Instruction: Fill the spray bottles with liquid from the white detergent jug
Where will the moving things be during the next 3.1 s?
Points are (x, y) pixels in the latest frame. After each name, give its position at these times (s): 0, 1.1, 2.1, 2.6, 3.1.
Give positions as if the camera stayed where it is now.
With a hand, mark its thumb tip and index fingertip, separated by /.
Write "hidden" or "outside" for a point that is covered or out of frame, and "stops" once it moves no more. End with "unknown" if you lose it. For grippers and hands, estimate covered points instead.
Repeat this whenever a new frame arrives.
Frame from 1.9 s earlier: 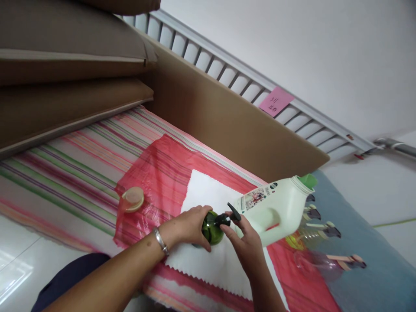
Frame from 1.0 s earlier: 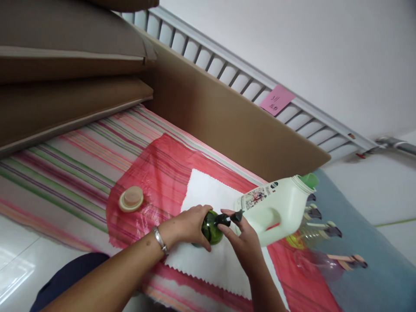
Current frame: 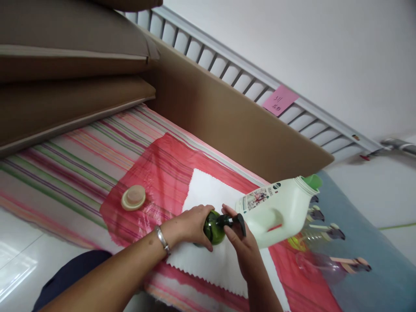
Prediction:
right hand: (225, 223)/(226, 207) (223, 221)/(225, 210) (219, 222)/(222, 215) stops

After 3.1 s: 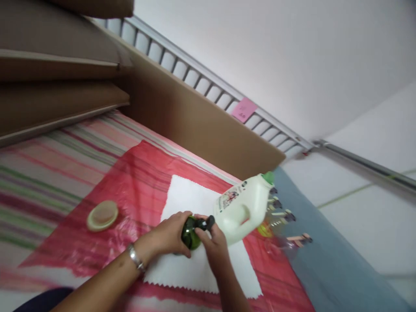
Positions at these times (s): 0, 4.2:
dark green plastic bottle: (190, 234) (335, 307)
black pump head with tube: (204, 224) (352, 293)
right hand: (198, 229)/(198, 218) outside

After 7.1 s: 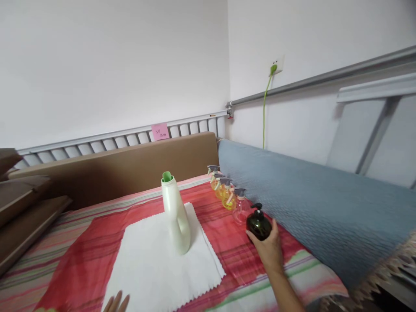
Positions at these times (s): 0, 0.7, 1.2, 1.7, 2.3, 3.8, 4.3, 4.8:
dark green plastic bottle: (259, 226) (244, 230) (219, 229) (207, 238) (187, 256) (163, 307) outside (169, 298)
black pump head with tube: (257, 210) (255, 209) (225, 206) (209, 213) (182, 231) (129, 281) (130, 282) (145, 260)
white detergent jug: (176, 216) (176, 216) (177, 211) (141, 229) (128, 253) (121, 251) stops
right hand: (248, 227)/(274, 218) (237, 232)/(260, 217) (213, 232)/(230, 212) (202, 242)/(217, 217) (185, 262)/(194, 230) (172, 273)/(151, 306) (175, 275)/(155, 302) (181, 268)/(166, 280)

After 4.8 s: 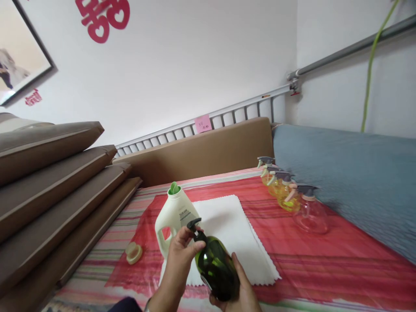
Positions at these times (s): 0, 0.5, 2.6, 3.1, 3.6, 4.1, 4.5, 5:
dark green plastic bottle: (216, 269) (216, 267) hidden hidden (230, 235) (222, 194) (227, 192) (220, 189)
black pump head with tube: (196, 231) (194, 231) (146, 236) (157, 228) (151, 242) (160, 232) stops
white detergent jug: (177, 219) (177, 219) (177, 219) (170, 225) (163, 235) (171, 233) stops
left hand: (203, 241)/(198, 229) (201, 240)/(197, 225) (153, 233)/(152, 224) (161, 227)/(161, 219) (156, 240)/(159, 223) (162, 234)/(166, 216) stops

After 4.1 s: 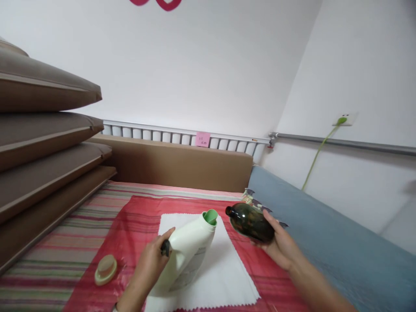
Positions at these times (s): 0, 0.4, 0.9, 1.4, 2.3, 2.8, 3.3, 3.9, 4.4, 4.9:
dark green plastic bottle: (251, 222) (251, 220) (248, 216) (246, 211) (240, 205) (223, 208) (222, 205) (246, 263) (235, 281) (222, 303)
black pump head with tube: (166, 248) (172, 248) (173, 249) (172, 248) (170, 251) (169, 252) (168, 255) (143, 255) (148, 243) (121, 248)
white detergent jug: (187, 251) (194, 255) (193, 255) (192, 255) (190, 256) (189, 257) (189, 256) (174, 256) (175, 235) (180, 235)
right hand: (260, 212)/(255, 214) (258, 208)/(254, 213) (253, 202)/(248, 205) (248, 197)/(245, 198) (237, 198)/(238, 184) (225, 222)/(209, 192) (220, 216)/(209, 187) (255, 251)/(247, 247) unknown

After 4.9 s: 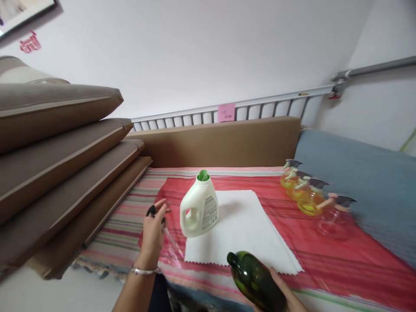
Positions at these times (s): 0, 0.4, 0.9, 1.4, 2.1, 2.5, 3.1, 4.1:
dark green plastic bottle: (246, 264) (231, 279) (228, 277) (215, 266) (217, 280) (216, 278) (215, 276) (215, 274)
black pump head with tube: (155, 214) (166, 222) (168, 225) (182, 235) stops
left hand: (167, 206)/(165, 201) (175, 207)/(171, 201) (177, 211)/(177, 205) (184, 220)/(197, 226) (190, 221)/(196, 240) (187, 220)/(193, 238) (189, 220)/(196, 239) (190, 220)/(196, 237)

